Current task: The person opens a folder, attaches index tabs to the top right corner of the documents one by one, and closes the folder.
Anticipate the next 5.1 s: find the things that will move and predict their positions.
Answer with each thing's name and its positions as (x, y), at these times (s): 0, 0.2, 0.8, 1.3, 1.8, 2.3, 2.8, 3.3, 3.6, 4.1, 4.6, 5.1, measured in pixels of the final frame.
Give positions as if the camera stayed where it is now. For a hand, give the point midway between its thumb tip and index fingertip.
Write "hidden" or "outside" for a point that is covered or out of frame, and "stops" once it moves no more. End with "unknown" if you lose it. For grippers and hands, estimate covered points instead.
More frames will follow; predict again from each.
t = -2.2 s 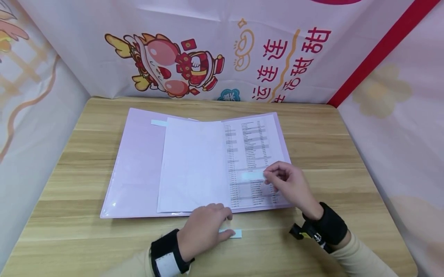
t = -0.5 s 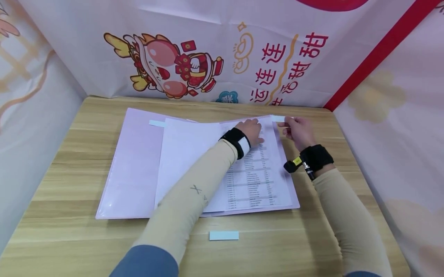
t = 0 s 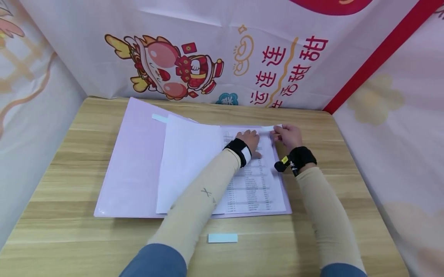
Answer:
right hand: (271, 127) (272, 129) (271, 132) (270, 132) (271, 132) (271, 132) (274, 130) (266, 131) (264, 133) (268, 134) stops

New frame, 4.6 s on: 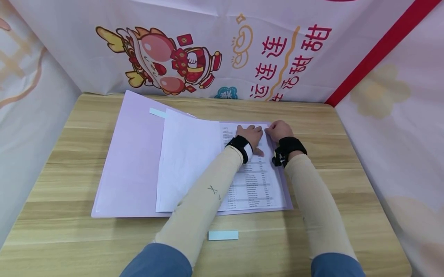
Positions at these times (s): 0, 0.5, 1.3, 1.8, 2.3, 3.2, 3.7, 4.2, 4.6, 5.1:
left hand: (260, 143) (259, 145) (260, 145) (260, 144) (260, 144) (260, 145) (259, 147) (264, 153) (263, 164) (262, 182)
right hand: (265, 132) (269, 132) (266, 131) (266, 132) (268, 132) (269, 132) (269, 132) (271, 130) (272, 132) (273, 146)

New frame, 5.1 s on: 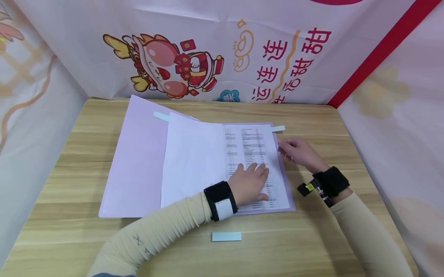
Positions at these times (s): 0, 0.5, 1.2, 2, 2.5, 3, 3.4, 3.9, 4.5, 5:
left hand: (264, 183) (256, 187) (257, 189) unknown
right hand: (274, 147) (278, 171) (280, 180) (278, 181) (278, 177) (276, 180) (277, 177) (276, 171) (273, 166) (272, 158)

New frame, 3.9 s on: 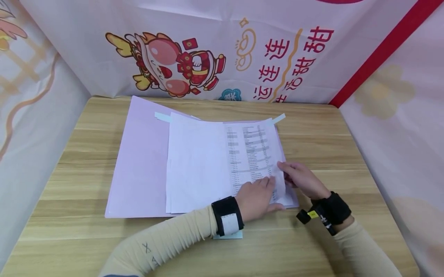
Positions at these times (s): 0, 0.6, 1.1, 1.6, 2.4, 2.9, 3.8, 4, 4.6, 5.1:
printed document page: (254, 162) (253, 161) (253, 161) (240, 155) (208, 157) (200, 166) (196, 170) stops
left hand: (275, 191) (267, 190) (254, 183) (220, 185) (183, 198) (172, 209) (167, 211) (172, 202) (174, 203) (173, 205)
right hand: (277, 170) (274, 165) (274, 157) (262, 150) (213, 146) (189, 155) (185, 169) stops

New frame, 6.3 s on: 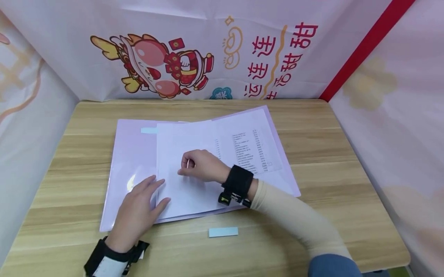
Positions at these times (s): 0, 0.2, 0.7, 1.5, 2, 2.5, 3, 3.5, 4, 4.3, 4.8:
light blue index tab pad: (223, 232) (223, 232) (223, 232) (223, 232) (224, 232) (225, 230) (233, 217) (235, 182) (221, 183) (218, 185) (215, 182)
left hand: (163, 191) (167, 191) (181, 198) (170, 198) (170, 198) (170, 198) (175, 194) (199, 191) (206, 176) (205, 182) (201, 180)
right hand: (179, 172) (186, 177) (209, 197) (226, 231) (228, 233) (229, 233) (238, 219) (240, 187) (224, 184) (221, 185) (218, 179)

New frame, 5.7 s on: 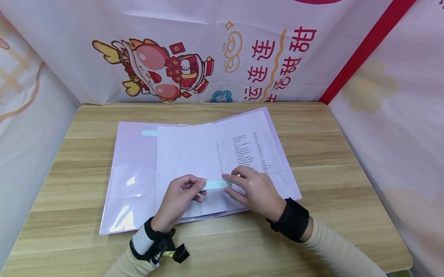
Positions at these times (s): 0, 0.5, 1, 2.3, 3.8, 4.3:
light blue index tab pad: (216, 185) (215, 185) (216, 186) (219, 196) (215, 201) (216, 203)
left hand: (202, 183) (203, 183) (205, 184) (223, 198) (217, 205) (218, 206)
right hand: (220, 184) (222, 188) (224, 187) (225, 188) (236, 198) (240, 195)

